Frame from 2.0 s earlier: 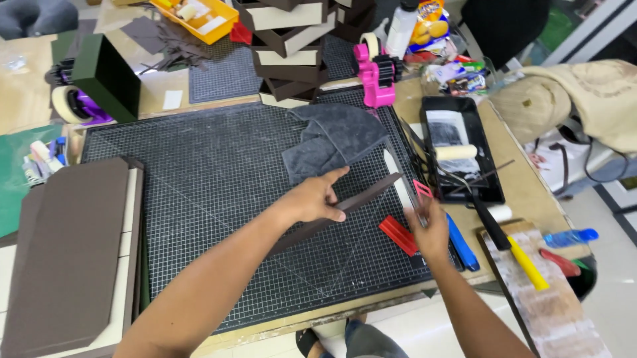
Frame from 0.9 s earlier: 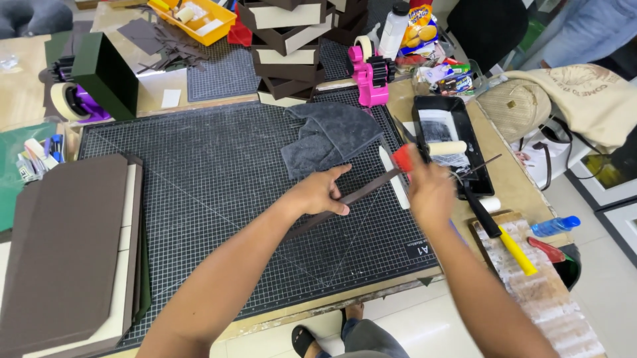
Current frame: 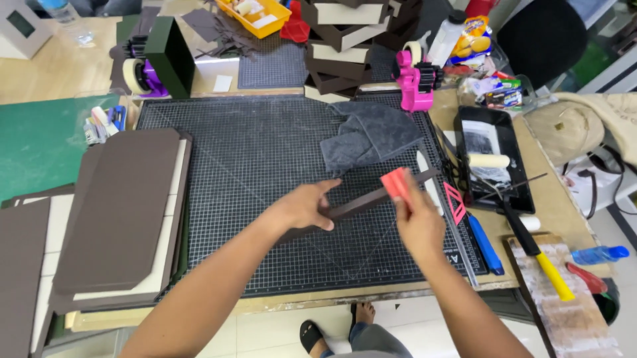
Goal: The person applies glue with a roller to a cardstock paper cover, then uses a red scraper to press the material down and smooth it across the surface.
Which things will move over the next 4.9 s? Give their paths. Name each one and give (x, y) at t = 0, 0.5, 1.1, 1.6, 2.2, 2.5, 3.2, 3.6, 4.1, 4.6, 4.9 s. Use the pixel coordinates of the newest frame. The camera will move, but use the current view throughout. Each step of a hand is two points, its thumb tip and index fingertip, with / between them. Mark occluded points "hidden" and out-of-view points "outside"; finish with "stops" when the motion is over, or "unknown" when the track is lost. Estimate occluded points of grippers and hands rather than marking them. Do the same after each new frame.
brown cardstock-covered board: (356, 206) (336, 211) (331, 211) (328, 210) (317, 217) (321, 217) (333, 228) (320, 228) (320, 223) stops
red plastic scraper: (397, 185) (341, 203) (299, 214) (263, 226) (444, 229) (440, 248) stops
left hand: (330, 228)/(337, 183) (307, 233)/(311, 189) (260, 267)/(264, 210) (265, 253)/(266, 245) (246, 256)/(252, 244) (243, 250)/(241, 235) (248, 211)/(221, 198) (397, 222)/(396, 219) (404, 214)/(397, 216) (402, 215)/(395, 216) (399, 215)/(392, 216)
right hand: (397, 200)/(405, 171) (348, 220)/(352, 188) (303, 228)/(308, 204) (279, 238)/(281, 201) (442, 234)/(465, 216) (412, 214)/(437, 184) (415, 225)/(433, 196) (413, 222)/(433, 190) (418, 226)/(441, 193) (415, 214)/(411, 211) (418, 213)/(418, 207)

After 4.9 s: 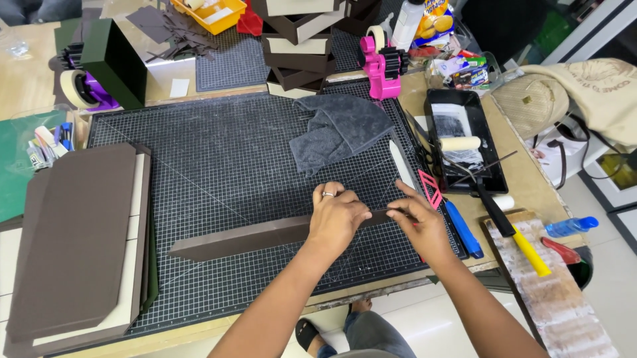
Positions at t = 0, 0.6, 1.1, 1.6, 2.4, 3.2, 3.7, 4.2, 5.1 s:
left hand: (372, 214)/(365, 216) (358, 220)/(355, 211) (332, 227)/(331, 219) (312, 228)/(310, 219) (288, 231)/(284, 228) (255, 235)/(252, 232) (230, 237)/(229, 235) (213, 239)/(208, 238) (199, 236)/(196, 232)
right hand: (391, 211)/(390, 205) (380, 214)/(374, 210) (351, 221)/(347, 218) (325, 224)/(321, 221) (293, 228)/(289, 224) (281, 232)/(272, 229) (267, 230)/(257, 226) (246, 234)/(238, 229) (221, 232)/(209, 225)

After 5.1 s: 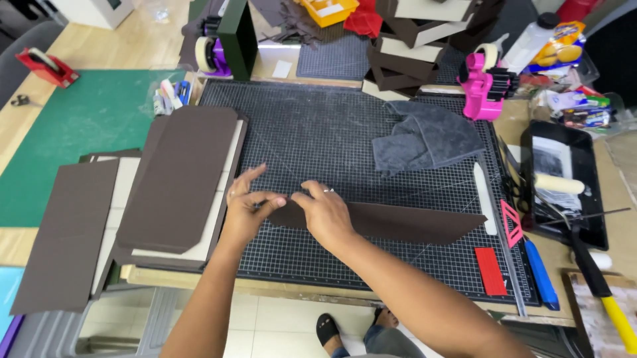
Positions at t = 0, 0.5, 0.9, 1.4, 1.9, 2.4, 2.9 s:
brown cardstock-covered board: (374, 221) (366, 219) (368, 221) (372, 221) (375, 220) (311, 225) (374, 203)
gray cloth: (426, 137) (426, 137) (426, 137) (426, 137) (426, 137) (428, 134) (448, 128)
left hand: (286, 202)/(283, 197) (284, 201)/(283, 198) (281, 206)/(284, 204) (278, 208)/(277, 206) (285, 221)/(287, 211) (278, 291)/(272, 302) (390, 274)/(406, 242)
right hand: (304, 203)/(295, 195) (469, 216)/(453, 205) (471, 220)/(467, 215) (474, 226)/(468, 218) (474, 215)/(468, 213) (393, 187)/(384, 177) (445, 178)/(441, 168)

